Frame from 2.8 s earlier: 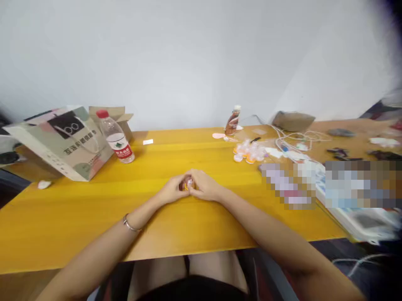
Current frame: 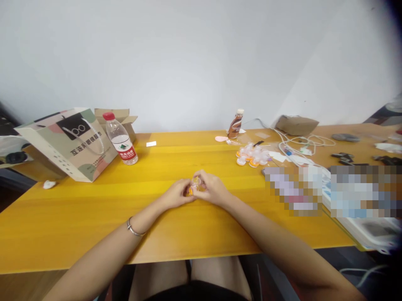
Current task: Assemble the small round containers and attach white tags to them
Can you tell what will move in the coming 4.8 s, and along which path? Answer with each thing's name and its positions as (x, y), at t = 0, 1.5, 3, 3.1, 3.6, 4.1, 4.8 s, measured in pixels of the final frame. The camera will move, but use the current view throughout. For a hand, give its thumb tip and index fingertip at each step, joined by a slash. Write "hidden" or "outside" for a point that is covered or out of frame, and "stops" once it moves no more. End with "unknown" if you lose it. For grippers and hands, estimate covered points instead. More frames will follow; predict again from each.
clear plastic cap: (197, 180) (201, 147) stops
left hand: (195, 196)/(193, 191) (199, 199)/(198, 194) (191, 186)/(192, 179) (191, 185)/(193, 178) (189, 185)/(194, 179) (192, 188)/(196, 182) (190, 187)/(195, 179)
right hand: (194, 188)/(193, 178) (194, 191)/(194, 189) (196, 182)/(193, 179) (194, 181)/(192, 179) (192, 180)/(189, 181) (195, 180)/(193, 182) (194, 179)/(197, 180)

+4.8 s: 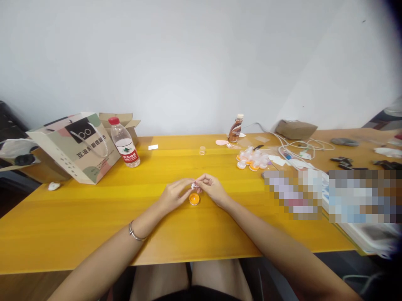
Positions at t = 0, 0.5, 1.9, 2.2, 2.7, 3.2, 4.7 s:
bunch of small white pieces: (195, 185) (205, 176) (210, 175) stops
left hand: (191, 190)/(196, 182) (188, 189)/(192, 182) (191, 188)/(192, 190) (191, 188)/(194, 189) (191, 188)/(194, 190) (188, 184)/(191, 186) (192, 188)/(194, 190)
right hand: (195, 182)/(198, 184) (205, 173)/(206, 175) (196, 186)/(193, 186) (197, 187)/(197, 188) (195, 186)/(195, 185) (213, 168)/(212, 169) (204, 176)/(199, 173)

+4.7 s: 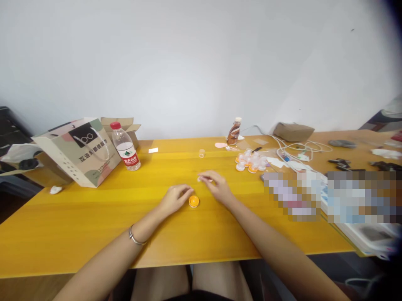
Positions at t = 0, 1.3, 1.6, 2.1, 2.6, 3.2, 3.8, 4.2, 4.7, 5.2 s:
round orange lid: (194, 201) (193, 200) (197, 189) (200, 166) stops
left hand: (192, 190)/(194, 192) (193, 208)/(194, 197) (192, 207)/(194, 197) (193, 207)/(195, 197) (194, 208)/(196, 197) (195, 203)/(196, 202) (192, 203)/(191, 201) (184, 192)/(184, 193) (195, 200)/(197, 199) (196, 200)/(196, 199)
right hand: (204, 178)/(199, 176) (195, 208)/(197, 200) (198, 192)/(200, 189) (199, 167)/(203, 164) (197, 205)/(196, 192) (195, 206)/(197, 200) stops

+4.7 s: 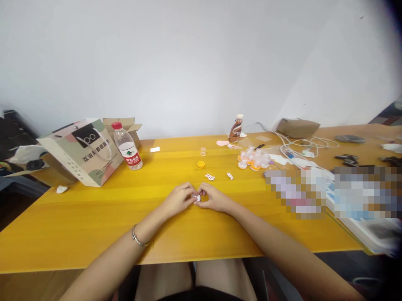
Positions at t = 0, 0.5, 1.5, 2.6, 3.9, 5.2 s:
round white container base: (197, 198) (196, 198) (195, 198) (197, 197) (196, 190) (186, 166)
left hand: (197, 198)/(198, 197) (198, 199)/(197, 197) (189, 191)/(189, 190) (194, 198)/(193, 198) (184, 187)/(187, 184) (194, 180)/(195, 179)
right hand: (197, 202)/(198, 197) (196, 202)/(200, 197) (197, 202)/(198, 197) (196, 203)/(198, 198) (196, 193)/(196, 190) (233, 161)/(233, 155)

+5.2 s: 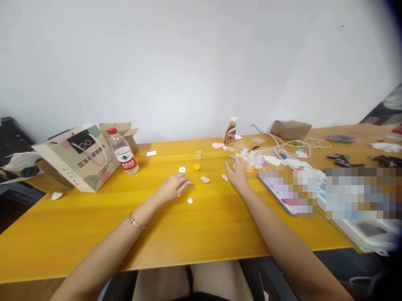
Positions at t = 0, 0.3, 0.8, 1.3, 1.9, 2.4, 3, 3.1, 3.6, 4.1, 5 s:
small white disc: (190, 200) (179, 189) (165, 176) stops
round white and orange container: hidden (235, 166) (215, 170) (198, 198) (193, 195) (193, 194) (192, 197) (192, 198) (193, 203) stops
clear plastic cap: hidden hidden hidden hidden (199, 186) (200, 188) (201, 193) (201, 194) (200, 195) (200, 197) (197, 193)
bunch of small white pieces: hidden hidden hidden hidden hidden (198, 191) (198, 194) (198, 196) (197, 199) (198, 200) (193, 198)
left hand: (189, 183)/(191, 182) (194, 201)/(195, 204) (166, 176)/(167, 176) (202, 205)/(201, 197) (198, 198)/(198, 195) (199, 199)/(199, 194) (197, 202)/(200, 195) (198, 203)/(201, 198) (198, 206)/(202, 204) (197, 207)/(202, 207) (195, 201)/(198, 205)
right hand: (227, 163)/(228, 157) (232, 166)/(231, 159) (217, 167)/(217, 162) (194, 190)/(200, 189) (196, 190)/(196, 188) (198, 190)/(200, 182) (198, 196)/(197, 193) (200, 197)/(198, 194) (199, 202)/(198, 195) (197, 206)/(197, 197) (197, 195)/(199, 191)

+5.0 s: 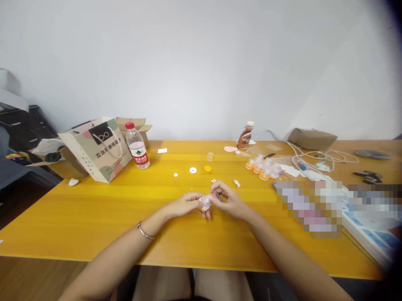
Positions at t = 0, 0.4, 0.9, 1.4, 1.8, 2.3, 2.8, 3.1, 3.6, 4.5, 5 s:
round white and orange container: (205, 205) (204, 201) (203, 199) (202, 194) (202, 191) (209, 207) (203, 206) stops
clear plastic cap: (212, 196) (222, 168) (217, 157) stops
bunch of small white pieces: (205, 201) (205, 197) (205, 196) (202, 187) (208, 185) (211, 181) (207, 184) (203, 189) (204, 191) (204, 191) (204, 187)
left hand: (208, 204)/(210, 208) (209, 204)/(208, 200) (208, 203)/(207, 200) (202, 193)/(207, 193) (208, 192)/(209, 190) (212, 215)/(212, 206) (205, 208)/(209, 196) (205, 193)/(207, 187) (202, 195)/(206, 189) (202, 194)/(205, 191) (199, 191)/(203, 185)
right hand: (210, 198)/(212, 194) (221, 166)/(227, 164) (216, 157)/(221, 153) (206, 192)/(203, 188) (205, 187)/(205, 187) (210, 181)/(208, 177) (208, 186)/(206, 180) (206, 191)/(208, 186) (204, 190)/(202, 190) (204, 190)/(202, 191) (208, 184)/(209, 188)

